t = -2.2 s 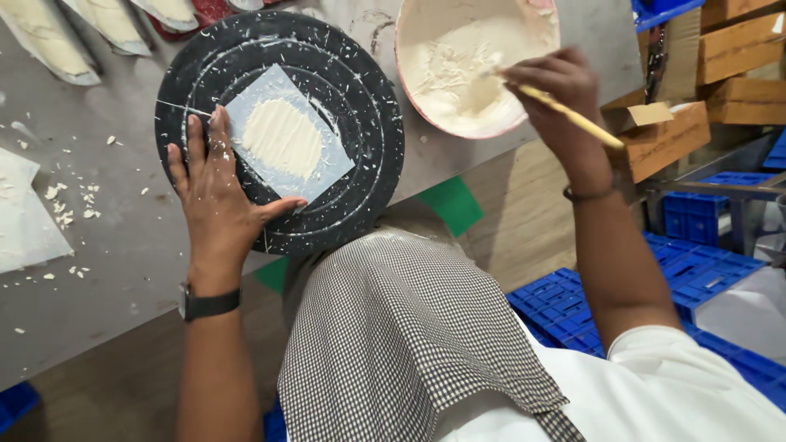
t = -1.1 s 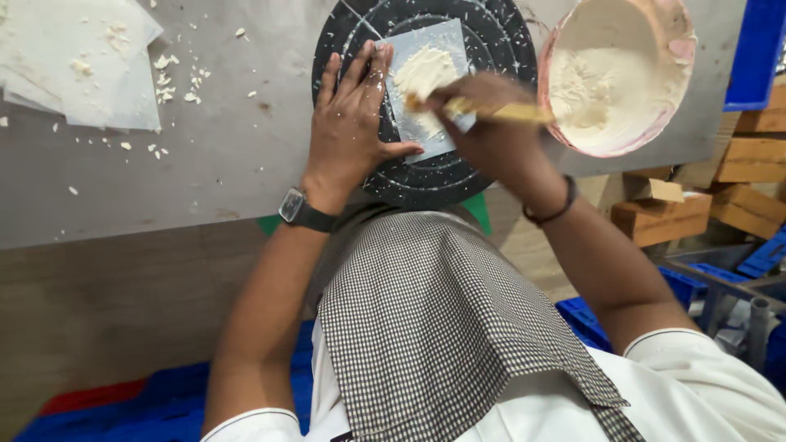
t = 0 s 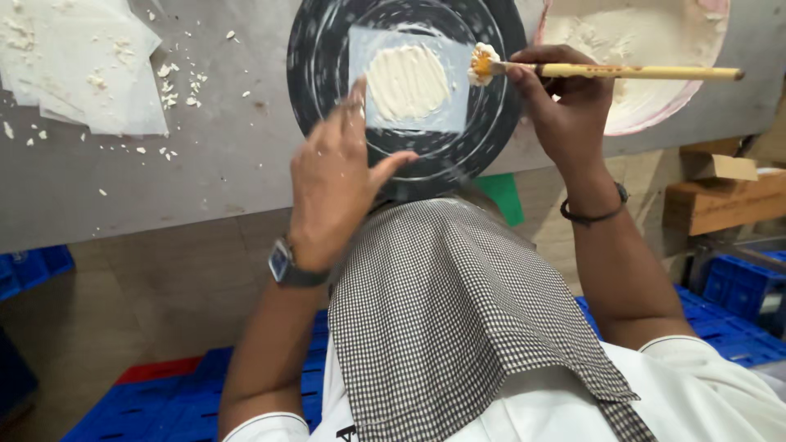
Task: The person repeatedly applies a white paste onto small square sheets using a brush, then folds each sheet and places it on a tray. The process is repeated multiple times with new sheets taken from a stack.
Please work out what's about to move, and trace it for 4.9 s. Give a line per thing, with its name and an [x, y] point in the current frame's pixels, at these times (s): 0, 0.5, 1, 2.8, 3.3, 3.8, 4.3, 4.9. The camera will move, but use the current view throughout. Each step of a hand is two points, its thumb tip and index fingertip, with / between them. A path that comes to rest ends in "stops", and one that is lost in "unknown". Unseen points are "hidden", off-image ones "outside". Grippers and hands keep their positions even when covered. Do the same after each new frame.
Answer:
yellow-handled brush: [602, 71] [484, 84] [513, 41] [609, 93] outside [658, 67] [692, 40] [692, 40]
translucent square sheet: [409, 81] [418, 73] [420, 77] [411, 64] [411, 64] [411, 64] [398, 67] [370, 86]
left hand: [406, 173]/[350, 98] [421, 150]/[366, 33] [425, 145]/[368, 32] [353, 17]/outside [348, 21]/outside [343, 26]/outside outside [375, 94]/[382, 64]
right hand: [510, 69]/[515, 60] [418, 90]/[429, 82] [436, 45]/[431, 45] [561, 79]/[556, 74] [760, 58]/[755, 58] [645, 64]/[645, 83] [594, 92]/[602, 82] [389, 152]/[390, 143]

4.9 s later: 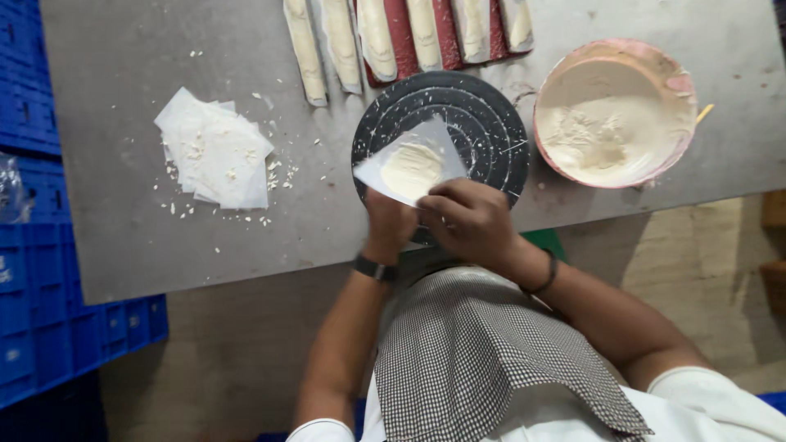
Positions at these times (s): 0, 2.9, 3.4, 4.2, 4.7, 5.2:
translucent square sheet: hidden hidden hidden hidden [221, 146] [342, 139]
left hand: [417, 173]/[422, 153] [411, 150]/[406, 147] [256, 189]/[221, 176] unknown
right hand: [426, 211]/[425, 202] outside [445, 173]/[455, 141] [431, 165]/[439, 142] [443, 159]/[445, 144] [419, 158]/[420, 133]

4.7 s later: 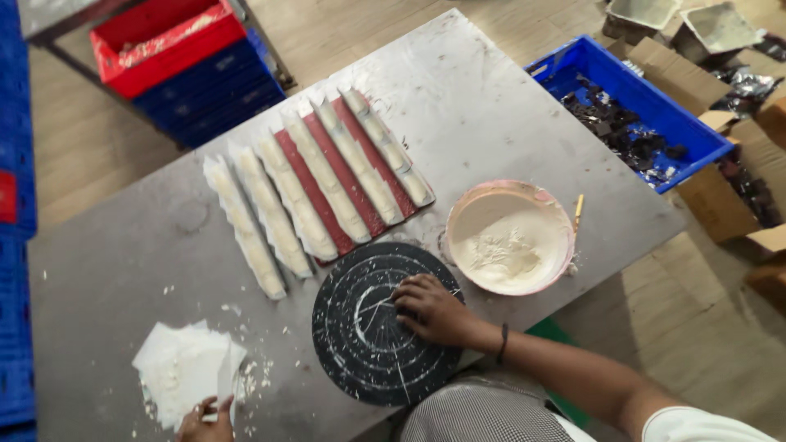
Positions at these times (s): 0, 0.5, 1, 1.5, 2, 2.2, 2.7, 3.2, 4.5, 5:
yellow-handled brush: [576, 227] [576, 227] [576, 227] [587, 228] [617, 223] [657, 212] [552, 252] [578, 278] [414, 270] [424, 278]
translucent square sheet: [203, 374] [307, 339] [380, 321] [392, 320] stops
left hand: [236, 389]/[219, 397] [311, 359]/[312, 374] [257, 391]/[248, 399] [254, 407]/[216, 397] [353, 322]/[338, 307] [361, 319]/[345, 305] [367, 325]/[357, 315] [366, 326]/[362, 323] [431, 353]/[354, 307] [427, 354]/[354, 308]
right hand: [401, 320]/[398, 306] [378, 330]/[373, 307] [419, 335]/[425, 293] [581, 224]/[597, 241] [607, 233]/[609, 241] [641, 216]/[646, 220] [544, 269]/[547, 263] [557, 264]/[545, 259] [386, 294]/[387, 291] [405, 299]/[405, 299]

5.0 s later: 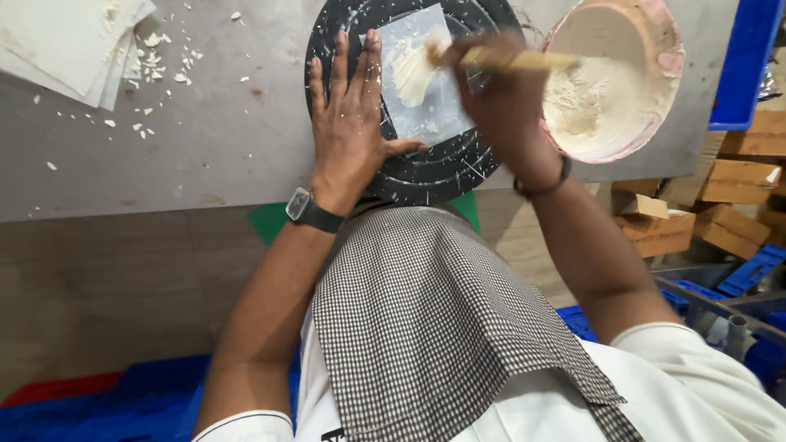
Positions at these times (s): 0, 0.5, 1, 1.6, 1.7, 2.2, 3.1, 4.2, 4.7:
yellow-handled brush: [504, 58] [461, 125] [640, 107] [623, 162] [655, 168] [678, 94] [467, 68] [521, 64] [758, 77]
translucent square sheet: [420, 79] [417, 76] [406, 86] [406, 86] [406, 86] [412, 85] [426, 89] stops
round black turntable: [418, 88] [415, 88] [401, 84] [401, 84] [401, 84] [411, 89] [417, 86] [418, 86] [412, 87]
left hand: [421, 149]/[369, 37] [418, 152]/[367, 38] [411, 160]/[355, 44] [405, 159]/[353, 44] [405, 159]/[352, 45] [413, 164]/[356, 58] [421, 157]/[379, 45] [428, 157]/[374, 49] [420, 161]/[369, 56]
right hand: [444, 71]/[448, 70] [443, 94]/[446, 94] [589, 112]/[599, 108] [604, 127]/[601, 122] [623, 123]/[627, 118] [670, 87]/[650, 91] [427, 69]/[436, 64] [453, 82]/[461, 82] [649, 42]/[669, 51]

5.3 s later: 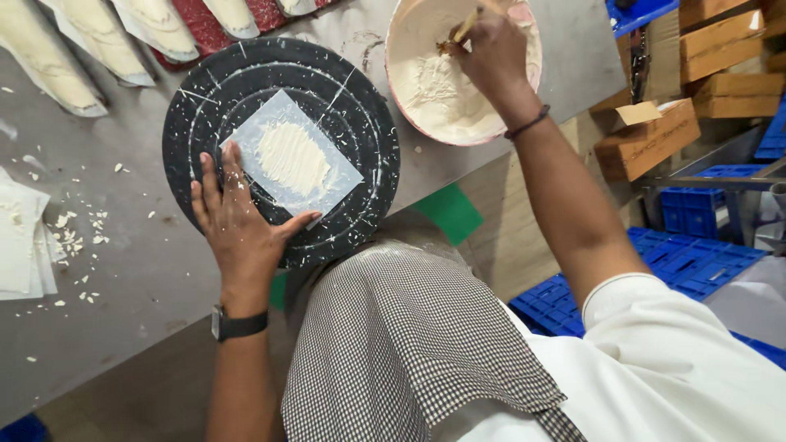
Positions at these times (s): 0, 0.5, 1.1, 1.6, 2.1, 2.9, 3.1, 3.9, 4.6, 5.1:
yellow-handled brush: [463, 31] [581, 39] [530, 39] [535, 51] [455, 49] [265, 96] [281, 99] [457, 1] [570, 33] [376, 45]
translucent square sheet: [291, 157] [291, 157] [285, 148] [279, 146] [290, 141] [284, 140] stops
left hand: [323, 218]/[227, 146] [327, 212]/[228, 157] [283, 179]/[232, 130] [259, 152]/[211, 118] [315, 174]/[224, 122] [325, 195]/[220, 135] [326, 196]/[220, 137] [322, 196]/[215, 138] [318, 202]/[214, 138] [325, 198]/[223, 133]
right hand: [453, 39]/[460, 31] [516, 27]/[523, 14] [519, 68]/[503, 46] [521, 42]/[509, 51] [453, 43]/[437, 55] [265, 119]/[266, 117] [286, 124]/[287, 128] [395, 22]/[412, 24] [511, 12]/outside [345, 84]/[343, 79]

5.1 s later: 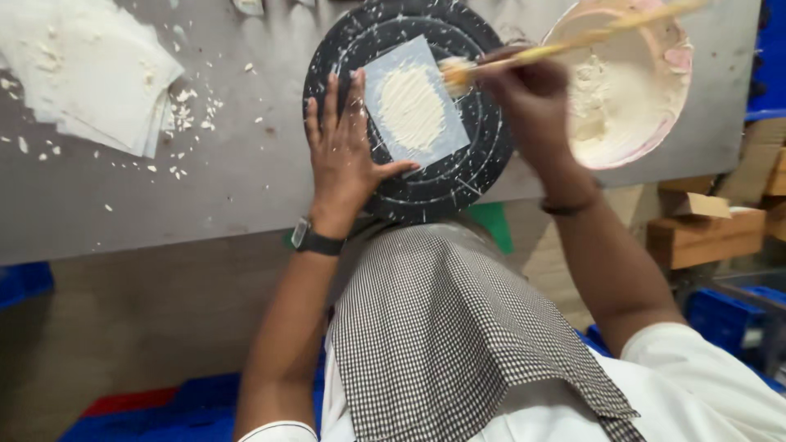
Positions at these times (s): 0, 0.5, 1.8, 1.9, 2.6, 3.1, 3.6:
yellow-handled brush: [571, 44] [425, 86] [616, 66] [642, 77] [691, 116] [713, 117] [713, 117]
translucent square sheet: [411, 106] [404, 104] [408, 108] [408, 108] [395, 99] [398, 95] [401, 119]
left hand: [417, 173]/[356, 77] [421, 171]/[355, 79] [391, 132]/[348, 55] [367, 99]/[338, 50] [348, 49]/[338, 43] [335, 59]/[354, 44] [391, 136]/[387, 110]
right hand: [495, 72]/[495, 66] [415, 84]/[420, 79] [530, 78]/[538, 64] [550, 87]/[556, 78] [653, 101]/[641, 117] [448, 148]/[456, 130] [442, 107]/[456, 64]

